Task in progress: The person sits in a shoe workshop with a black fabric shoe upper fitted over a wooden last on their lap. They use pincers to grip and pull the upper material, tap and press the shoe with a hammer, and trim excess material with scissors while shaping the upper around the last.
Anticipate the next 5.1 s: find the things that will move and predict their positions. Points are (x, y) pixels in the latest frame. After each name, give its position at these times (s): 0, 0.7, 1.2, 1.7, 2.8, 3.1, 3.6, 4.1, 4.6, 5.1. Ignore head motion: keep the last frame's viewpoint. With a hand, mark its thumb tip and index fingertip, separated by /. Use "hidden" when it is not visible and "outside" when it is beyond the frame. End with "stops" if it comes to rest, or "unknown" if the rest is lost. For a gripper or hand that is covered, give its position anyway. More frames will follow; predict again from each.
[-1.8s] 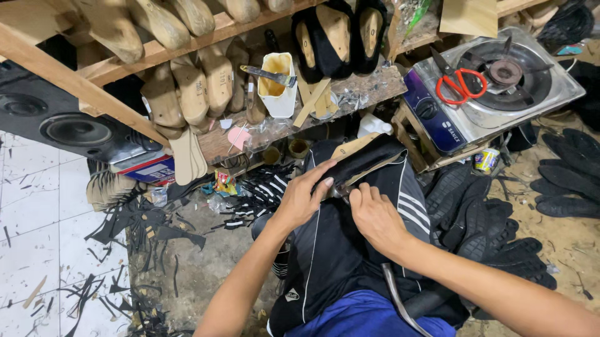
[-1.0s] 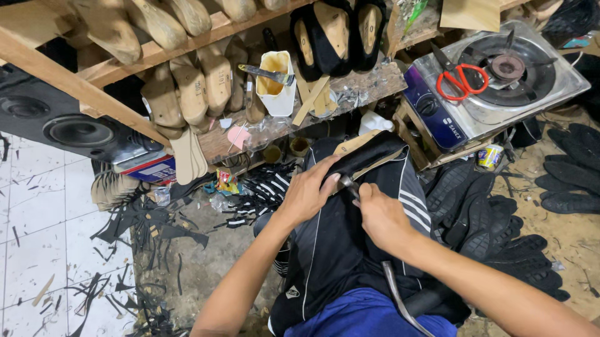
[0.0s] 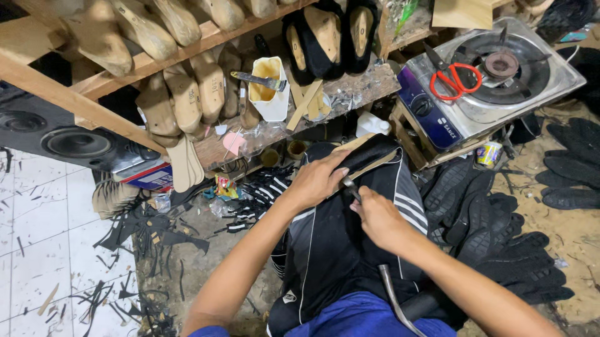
black shoe upper on wooden last: (360, 159) (360, 167) (369, 162) (384, 159) (364, 174) stops
metal pincers: (353, 190) (372, 213) (398, 157) (349, 260) (343, 293) stops
black-handled hammer with long curved head: (407, 309) (407, 309) (407, 309) (407, 309) (465, 202) (455, 198) (389, 186) (364, 203) (374, 211) (416, 182)
left hand: (345, 171)/(347, 151) (367, 158)/(377, 130) (373, 165)/(384, 134) (390, 149)/(394, 124) (334, 199)/(334, 167) stops
right hand: (353, 205)/(362, 202) (381, 233)/(386, 225) (407, 179)/(413, 168) (372, 284)/(371, 267) (417, 194)/(422, 182) (411, 194)/(413, 187) (382, 205)/(385, 196) (361, 211)/(367, 194) (367, 219)/(373, 207) (406, 200)/(409, 190)

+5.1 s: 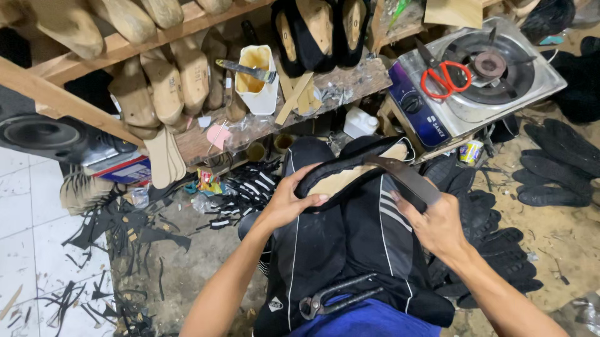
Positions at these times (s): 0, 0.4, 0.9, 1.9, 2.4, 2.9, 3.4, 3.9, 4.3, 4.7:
black shoe upper on wooden last: (352, 172) (351, 173) (359, 179) (332, 167) (341, 204) (337, 191) (351, 209) (353, 214) (352, 205) (346, 201)
black-handled hammer with long curved head: (411, 183) (428, 187) (407, 296) (396, 300) stops
left hand: (326, 199)/(325, 167) (328, 199)/(324, 165) (308, 197)/(321, 174) (286, 158)/(352, 158) (310, 181)/(342, 177) (330, 211)/(301, 166) (356, 205)/(340, 137) (358, 208)/(343, 146) (358, 232)/(357, 176) (348, 228)/(351, 176)
right hand: (399, 201)/(402, 191) (404, 187)/(410, 175) (416, 259)/(421, 261) (331, 261)/(364, 210) (360, 234)/(365, 202) (366, 219)/(362, 182) (359, 235)/(360, 193) (360, 234)/(367, 186) (358, 218)/(354, 161) (351, 223)/(349, 163)

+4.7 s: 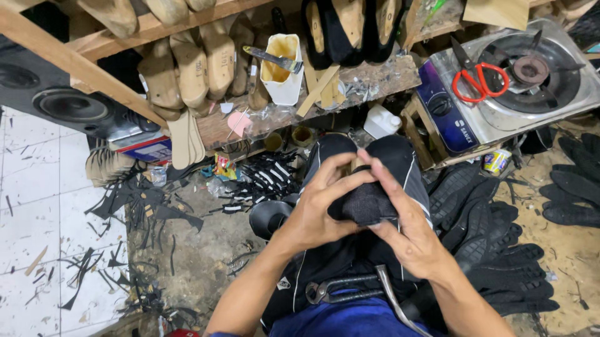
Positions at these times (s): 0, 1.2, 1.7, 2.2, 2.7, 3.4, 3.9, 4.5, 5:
black shoe upper on wooden last: (364, 200) (357, 188) (376, 162) (401, 182) (353, 202) (356, 203) (359, 204) (353, 199) (358, 198)
metal pincers: (341, 289) (341, 289) (341, 289) (341, 289) (326, 292) (390, 216) (401, 210) (377, 198) (390, 92)
left hand: (362, 228)/(371, 176) (320, 166)/(339, 155) (396, 178)/(359, 123) (399, 208)/(386, 150) (354, 139)/(359, 155) (353, 135)/(368, 159) (361, 138)/(374, 163) (354, 134)/(366, 158) (360, 134)/(371, 155)
right hand: (366, 223)/(371, 162) (368, 220)/(385, 162) (354, 232)/(382, 181) (391, 193)/(412, 151) (333, 291)/(339, 271) (379, 225)/(378, 221) (391, 219)/(386, 218) (364, 201)/(369, 203) (381, 99)/(390, 91)

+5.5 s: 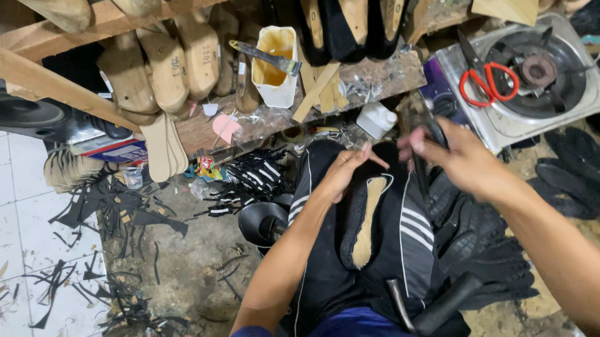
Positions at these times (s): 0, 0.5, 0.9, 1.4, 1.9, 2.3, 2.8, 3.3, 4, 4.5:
black shoe upper on wooden last: (365, 218) (379, 236) (371, 232) (377, 233) (372, 228) (374, 226) stops
metal pincers: (422, 150) (443, 248) (412, 235) (425, 228) (410, 205) (404, 200) (408, 193) stops
left hand: (365, 145)/(383, 165) (391, 167)/(399, 190) (381, 162)/(389, 185) (392, 161)/(395, 183) (385, 153)/(386, 174) (385, 155)/(383, 174) (381, 152)/(381, 173) (379, 151)/(380, 170) (383, 151)/(384, 172) (383, 153)/(387, 176)
right hand: (415, 145)/(410, 146) (429, 250)/(414, 250) (402, 241)/(404, 249) (416, 242)/(422, 227) (440, 224)/(441, 217) (434, 222)/(430, 212) (445, 211)/(438, 199) (439, 210)/(433, 198) (444, 209)/(434, 195) (437, 219)/(427, 203)

